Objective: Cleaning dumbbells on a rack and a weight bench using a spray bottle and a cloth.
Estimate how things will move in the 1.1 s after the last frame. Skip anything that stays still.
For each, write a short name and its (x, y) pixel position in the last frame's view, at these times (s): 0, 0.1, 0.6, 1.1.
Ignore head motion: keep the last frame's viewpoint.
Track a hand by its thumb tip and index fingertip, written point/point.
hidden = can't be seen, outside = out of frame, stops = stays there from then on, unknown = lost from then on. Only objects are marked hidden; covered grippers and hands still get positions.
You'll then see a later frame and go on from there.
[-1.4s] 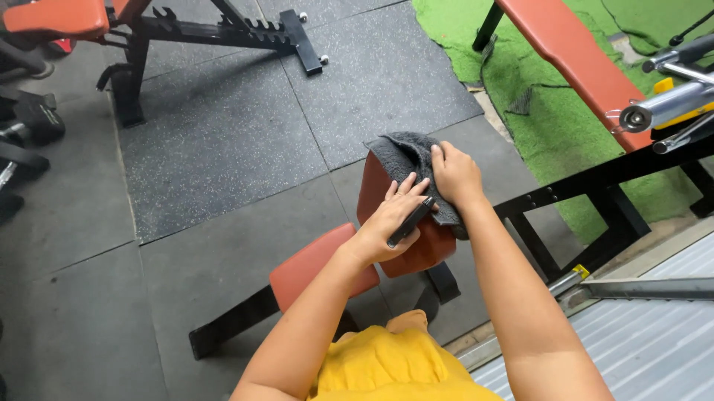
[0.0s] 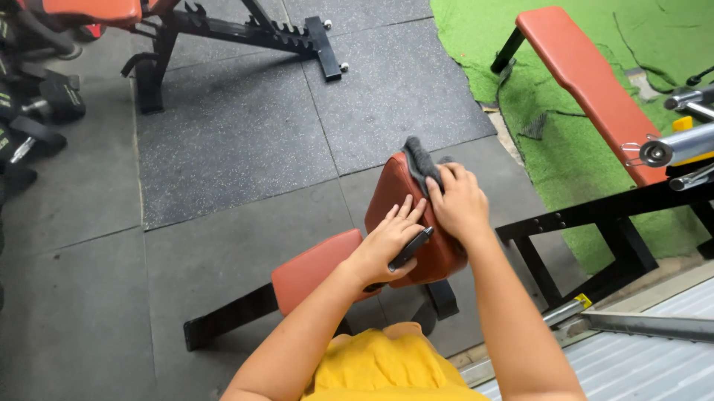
dark gray cloth: (424, 167) (425, 169) (429, 163) (447, 203)
right hand: (429, 181)/(436, 165) (427, 175)/(436, 168) (430, 180)/(441, 167) (458, 239)/(456, 216)

